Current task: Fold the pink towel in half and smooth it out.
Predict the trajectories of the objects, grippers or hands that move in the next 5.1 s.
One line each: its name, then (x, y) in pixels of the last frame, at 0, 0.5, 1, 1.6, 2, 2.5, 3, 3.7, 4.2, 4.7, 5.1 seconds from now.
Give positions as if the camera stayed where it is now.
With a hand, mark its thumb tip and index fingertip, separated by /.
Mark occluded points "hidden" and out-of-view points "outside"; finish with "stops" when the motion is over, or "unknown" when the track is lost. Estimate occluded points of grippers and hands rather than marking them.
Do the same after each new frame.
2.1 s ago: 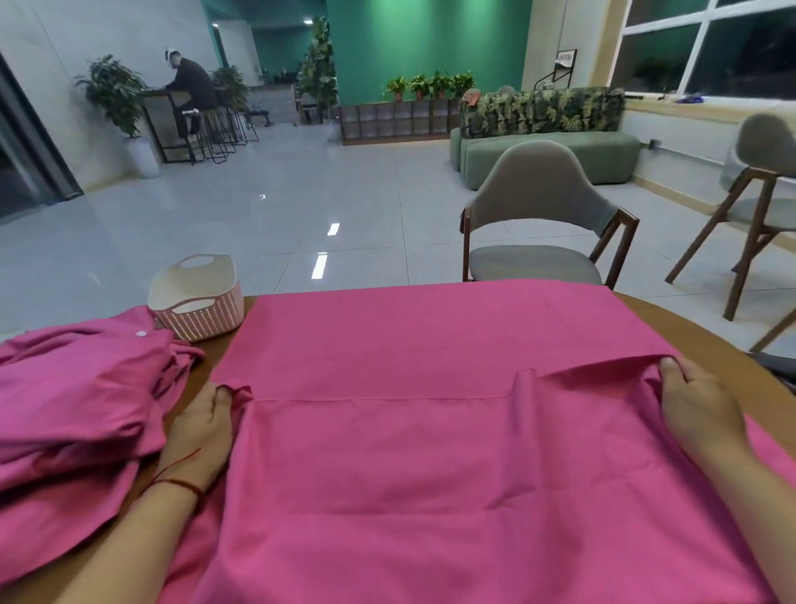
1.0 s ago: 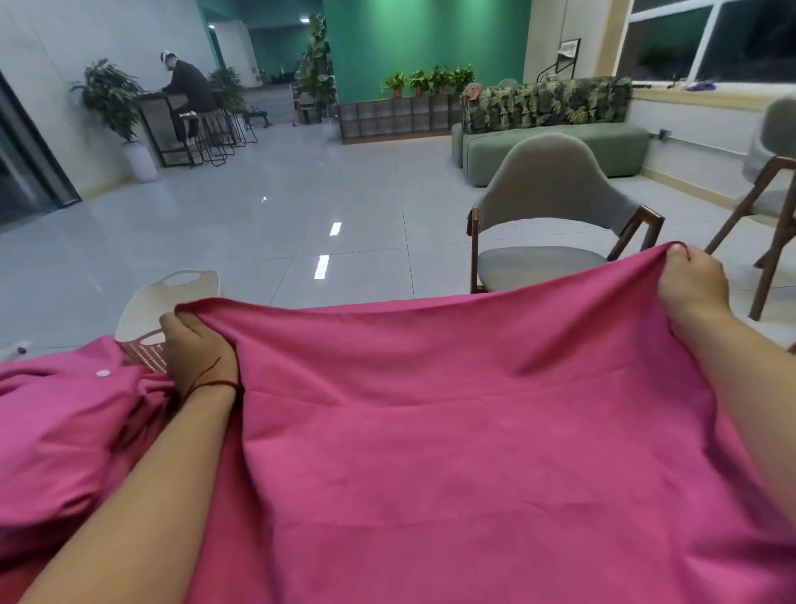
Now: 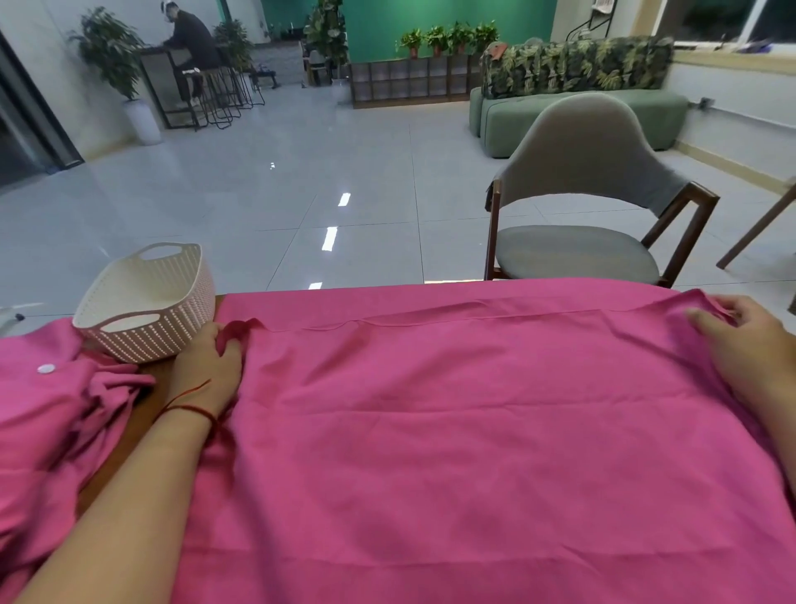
pink towel: (479, 442) (495, 491) outside (516, 595) (494, 488) (467, 428) (477, 439) (464, 436) (467, 444) (466, 446) (476, 447)
left hand: (238, 336)/(234, 346) (205, 391)/(205, 399) (128, 524)/(140, 511) (63, 444)/(81, 448) (103, 291)/(107, 302) (225, 328)/(227, 322) (240, 311)/(238, 316) (226, 285)/(229, 298) (257, 326)/(245, 338) (215, 347)/(200, 348) (226, 310)/(225, 314)
right hand: (694, 309)/(700, 300) (758, 369)/(764, 358) outside unknown

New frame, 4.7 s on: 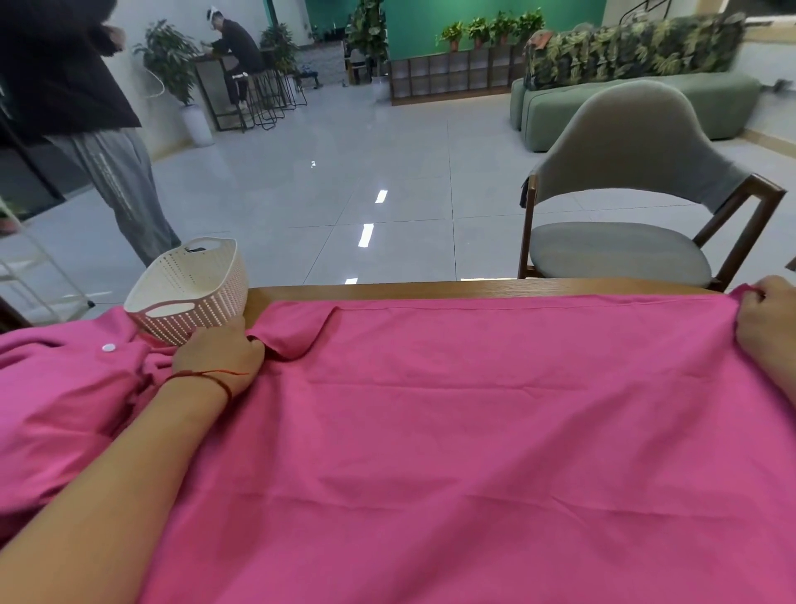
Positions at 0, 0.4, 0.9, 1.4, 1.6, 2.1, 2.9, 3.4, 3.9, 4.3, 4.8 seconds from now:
pink towel: (485, 442) (497, 444) (495, 430) (486, 422) (489, 414) (488, 417) (486, 417) (482, 419) (487, 421) (477, 415) (479, 409)
left hand: (251, 335)/(239, 335) (263, 301)/(262, 305) (263, 294)/(260, 302) (266, 287)/(263, 296) (255, 283)/(253, 292) (278, 299)/(270, 299) (285, 306)/(282, 307) (283, 299)/(272, 302) (373, 294)/(373, 285) (482, 291)/(475, 291) (476, 279)/(473, 281)
right hand: (778, 300)/(773, 315) (762, 290)/(768, 303) (761, 291)/(769, 304) (746, 275)/(756, 284) (757, 257)/(764, 273) (745, 311)/(746, 292) (734, 284)/(721, 267) (708, 290)/(724, 272) (731, 296)/(723, 293) (735, 286)/(742, 262) (733, 288)/(740, 264)

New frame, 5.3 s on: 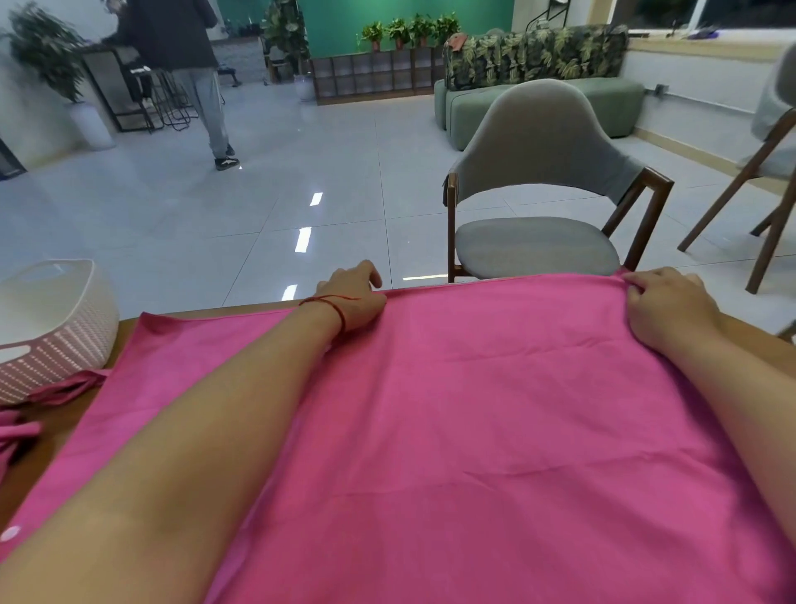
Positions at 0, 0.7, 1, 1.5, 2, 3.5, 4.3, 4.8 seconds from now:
pink towel: (404, 430) (406, 431) (410, 434) (412, 444) (405, 432) (419, 443) (410, 471) (458, 462)
left hand: (376, 298)/(378, 290) (400, 330)/(396, 315) (402, 334)/(401, 304) (295, 339)/(299, 325) (227, 328)/(222, 305) (462, 389)/(450, 353) (675, 459)/(641, 433) (756, 426)/(740, 396)
right hand: (636, 283)/(625, 277) (651, 301)/(624, 283) (669, 291)/(637, 288) (427, 319)/(423, 310) (364, 343)/(381, 304) (556, 409)/(555, 363) outside outside

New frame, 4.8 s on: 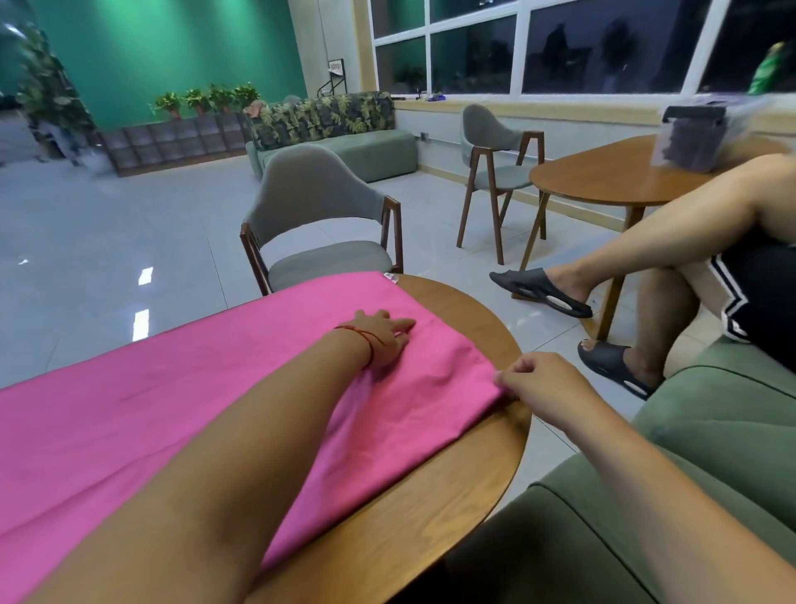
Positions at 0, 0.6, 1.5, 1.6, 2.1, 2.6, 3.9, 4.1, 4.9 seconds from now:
pink towel: (236, 411) (224, 405) (238, 404) (237, 404) (246, 405) (248, 413) (250, 445) (250, 445) (163, 446)
left hand: (406, 327)/(409, 317) (402, 328)/(421, 315) (394, 339)/(422, 313) (394, 338)/(423, 313) (397, 331)/(424, 315) (398, 334)/(423, 315) (272, 391)/(317, 348) (146, 464)/(187, 401) outside
right hand: (497, 377)/(509, 387) (481, 388)/(460, 372) (502, 357)/(483, 336) (495, 410)/(485, 392) (544, 380)/(528, 383) (558, 422)/(542, 421) (375, 399)/(369, 383) (238, 426)/(231, 413) outside

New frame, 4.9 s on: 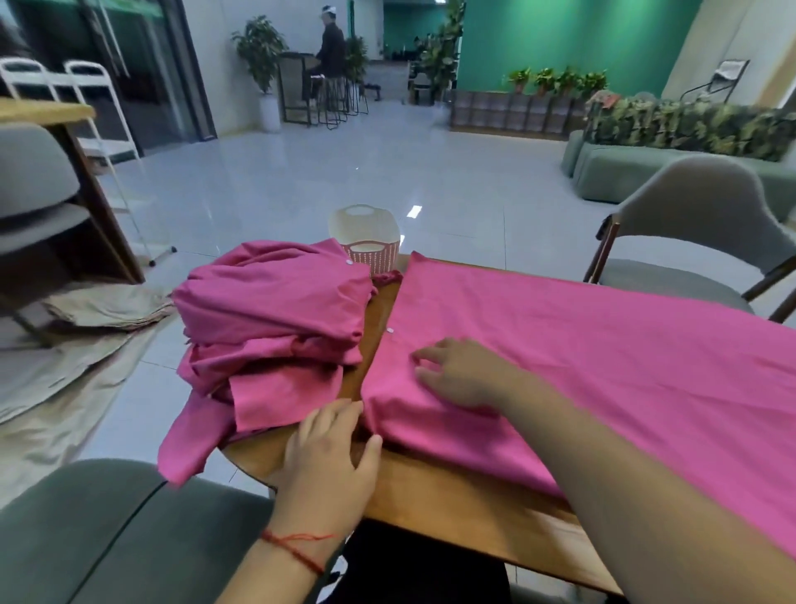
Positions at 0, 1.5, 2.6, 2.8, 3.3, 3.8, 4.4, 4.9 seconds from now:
pink towel: (578, 367) (576, 370) (574, 412) (574, 418) (596, 432) (591, 435) (576, 403) (585, 401)
left hand: (377, 438)/(365, 410) (367, 446)/(361, 468) (330, 463)/(334, 451) (332, 493)/(311, 461) (426, 418)/(429, 399) (483, 323)/(465, 317) (476, 299)/(462, 281) (474, 338)/(458, 313)
right hand: (419, 363)/(413, 353) (418, 327)/(418, 361) (415, 347)/(417, 359) (421, 350)/(421, 353) (545, 364)/(531, 343) (694, 363)/(713, 349) (683, 332)/(691, 323) (754, 393)/(761, 372)

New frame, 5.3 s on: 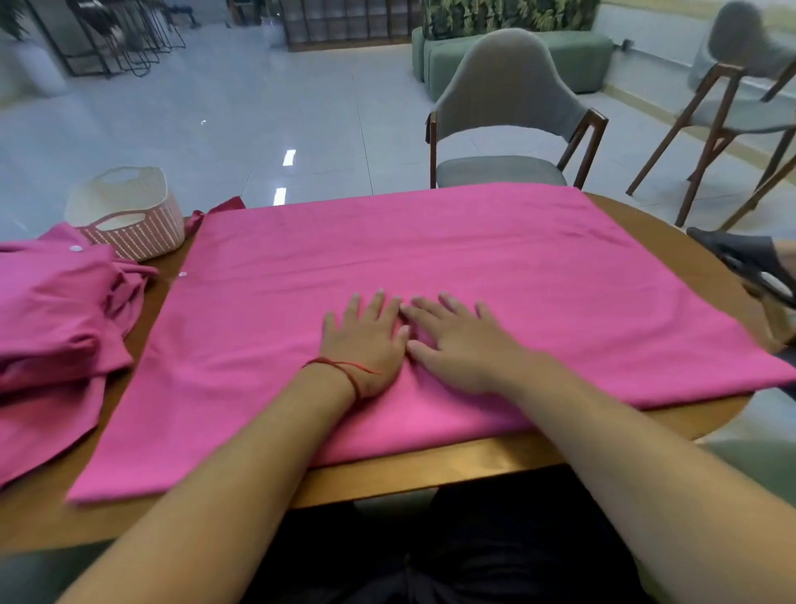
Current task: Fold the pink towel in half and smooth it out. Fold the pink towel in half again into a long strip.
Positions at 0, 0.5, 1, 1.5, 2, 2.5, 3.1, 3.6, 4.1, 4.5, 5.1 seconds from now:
pink towel: (404, 311) (420, 318) (422, 314) (423, 313) (430, 306) (417, 294) (443, 297) (468, 354) (453, 331) (430, 288) (435, 305)
left hand: (408, 327)/(397, 297) (228, 382)/(216, 362) (434, 414)/(419, 415) (412, 444)/(402, 427) (145, 469)/(163, 446) (77, 398)/(98, 394) outside outside outside/(5, 258) (89, 161)/(94, 177) (208, 233)/(210, 245)
right hand: (406, 344)/(406, 302) (613, 353)/(622, 318) (504, 427)/(488, 396) (606, 409)/(574, 394) (726, 368)/(702, 352) (757, 321)/(753, 318) outside/(794, 279) outside outside (708, 148)/(704, 149) (629, 209)/(627, 203)

